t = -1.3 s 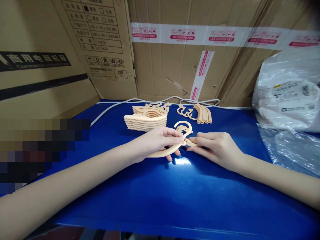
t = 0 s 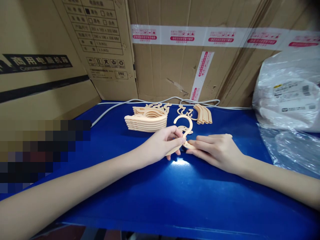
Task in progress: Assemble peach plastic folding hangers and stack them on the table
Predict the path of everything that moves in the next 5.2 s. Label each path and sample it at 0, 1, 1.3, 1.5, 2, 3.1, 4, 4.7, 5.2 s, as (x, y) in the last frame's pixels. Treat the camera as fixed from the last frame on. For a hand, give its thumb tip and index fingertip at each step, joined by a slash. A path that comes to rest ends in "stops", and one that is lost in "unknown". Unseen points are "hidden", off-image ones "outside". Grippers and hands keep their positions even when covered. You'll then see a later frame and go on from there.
peach folding hanger body with large hook: (185, 141) (185, 142) (185, 143) (189, 140) (190, 139) (204, 136) (198, 134) (215, 132) (215, 133)
left hand: (189, 140)/(184, 142) (190, 143)/(186, 147) (187, 143)/(185, 147) (187, 142)/(185, 145) (188, 143)/(186, 146) (185, 146)/(182, 146) (178, 143)/(187, 132) (175, 143)/(187, 133) (174, 143)/(185, 132)
right hand: (191, 151)/(189, 148) (190, 150)/(190, 150) (189, 149)/(193, 148) (191, 144)/(196, 137) (193, 140)/(189, 134) (204, 128)/(198, 129) (189, 150)/(193, 148) (191, 153)/(192, 153) (191, 148)/(193, 149)

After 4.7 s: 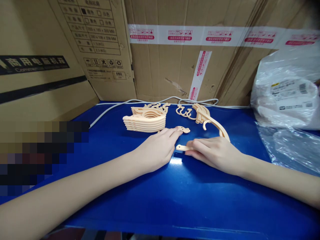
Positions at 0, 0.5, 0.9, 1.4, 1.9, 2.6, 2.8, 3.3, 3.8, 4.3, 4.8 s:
peach folding hanger body with large hook: (213, 132) (212, 132) (211, 129) (203, 130) (202, 132) (204, 129) (204, 129) (204, 128) (204, 129) (204, 130) (201, 134)
peach hanger extension arm with small hook: (180, 129) (179, 129) (179, 130) (177, 134) (178, 133) (177, 135) (177, 135) (179, 137) (178, 141) (179, 142) (180, 144)
left hand: (173, 143)/(185, 133) (172, 143)/(183, 132) (175, 142)/(182, 132) (170, 141)/(175, 135) (166, 135)/(176, 132) (180, 138)/(175, 137) (178, 136)/(173, 138) (179, 137)/(174, 145) (183, 147)/(175, 143) (180, 146)/(176, 136) (181, 145)/(174, 139)
right hand: (189, 153)/(190, 152) (189, 148)/(191, 148) (190, 142)/(191, 139) (189, 147)/(193, 147) (188, 149)/(190, 148) (189, 146)/(192, 144) (191, 145)/(191, 143) (191, 144)/(192, 144) (192, 147)/(192, 146) (191, 147)/(192, 146) (190, 148)/(196, 150)

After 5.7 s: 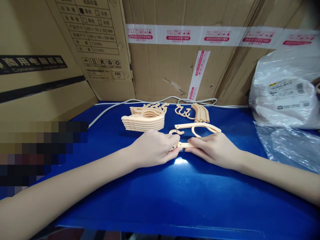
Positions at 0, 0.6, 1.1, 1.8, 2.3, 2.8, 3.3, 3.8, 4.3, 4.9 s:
peach folding hanger body with large hook: (200, 133) (199, 132) (194, 135) (195, 136) (200, 142) (201, 141) (202, 141) (201, 142) (199, 140) (199, 140)
peach hanger extension arm with small hook: (177, 145) (175, 146) (174, 145) (174, 150) (171, 160) (166, 146) (161, 134) (178, 131) (182, 134) (183, 149)
left hand: (179, 148)/(169, 148) (179, 149)/(169, 148) (177, 146)/(168, 147) (177, 153)/(167, 152) (185, 180)/(167, 156) (185, 167)/(173, 147) (188, 163)/(178, 153) (183, 161)/(188, 158) (181, 165)/(199, 154) (185, 162)/(192, 140)
right hand: (188, 149)/(193, 149) (187, 149)/(193, 150) (193, 144)/(190, 136) (196, 130)/(189, 131) (196, 128)/(189, 128) stops

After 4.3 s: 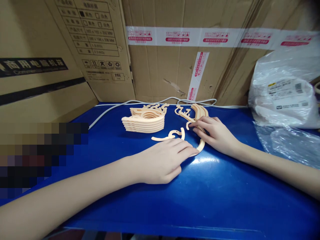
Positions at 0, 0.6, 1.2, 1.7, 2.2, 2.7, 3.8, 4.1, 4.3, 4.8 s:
peach folding hanger body with large hook: (199, 141) (199, 141) (198, 139) (191, 141) (194, 150) (198, 153) (195, 164) (190, 157) (187, 150) (187, 149)
peach hanger extension arm with small hook: (182, 135) (184, 149) (183, 147) (186, 145) (189, 152) hidden (205, 172) (197, 166) (192, 158) (187, 159)
peach hanger extension arm with small hook: (170, 136) (170, 136) (170, 136) (170, 136) (170, 136) (170, 136) (211, 120) (207, 134) stops
left hand: (182, 166)/(199, 155) (185, 162)/(192, 140) (183, 153)/(183, 146) (182, 148)/(179, 146) (186, 158)/(188, 151) (186, 164)/(193, 160) (180, 170)/(187, 166) (179, 157)/(181, 155) (179, 149)/(177, 148) (177, 151)/(182, 147)
right hand: (195, 129)/(189, 128) (195, 130)/(189, 128) (194, 130)/(188, 129) (193, 142)/(189, 142) (197, 148)/(195, 150) (193, 142)/(182, 141) (218, 107)/(215, 113) (200, 122)/(194, 129) (198, 126)/(193, 133) (198, 126)/(192, 134)

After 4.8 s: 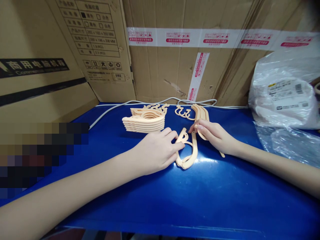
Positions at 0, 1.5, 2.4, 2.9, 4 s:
peach folding hanger body with large hook: (187, 149) (179, 146) (180, 137) (180, 135) (179, 134)
peach hanger extension arm with small hook: (206, 136) (201, 129) (196, 134) (197, 131) (198, 132)
left hand: (177, 150)/(182, 147) (186, 158)/(184, 154) (185, 144)/(184, 145) (184, 141)/(183, 142) (183, 142)/(182, 143)
right hand: (198, 126)/(192, 134) (197, 132)/(190, 131) (199, 134)/(192, 133) (198, 131)/(194, 132) (193, 136)/(191, 133)

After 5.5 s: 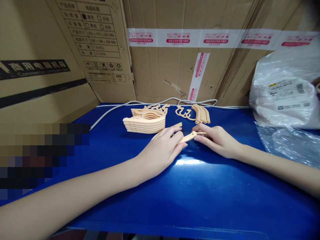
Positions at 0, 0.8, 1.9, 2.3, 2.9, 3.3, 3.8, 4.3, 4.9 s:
peach folding hanger body with large hook: (181, 135) (181, 137) (181, 138) (180, 138) (181, 138) (181, 139) (183, 145) (183, 152) (183, 148)
peach hanger extension arm with small hook: (200, 133) (198, 138) (201, 141) (201, 142) (201, 142) (203, 146) (207, 154) (218, 162) (205, 146)
left hand: (186, 144)/(183, 147) (186, 146)/(182, 148) (185, 147)/(182, 148) (185, 146)/(183, 147) (185, 147)/(183, 147) (186, 148)/(185, 147) (192, 155)/(187, 153) (181, 146)/(188, 140) (181, 143)/(185, 137)
right hand: (194, 138)/(193, 137) (195, 141)/(192, 141) (194, 143)/(189, 141) (195, 144)/(190, 140) (196, 144)/(192, 139) (195, 146)/(195, 144) (196, 157)/(201, 154) (216, 184)/(201, 158) (200, 165)/(195, 147)

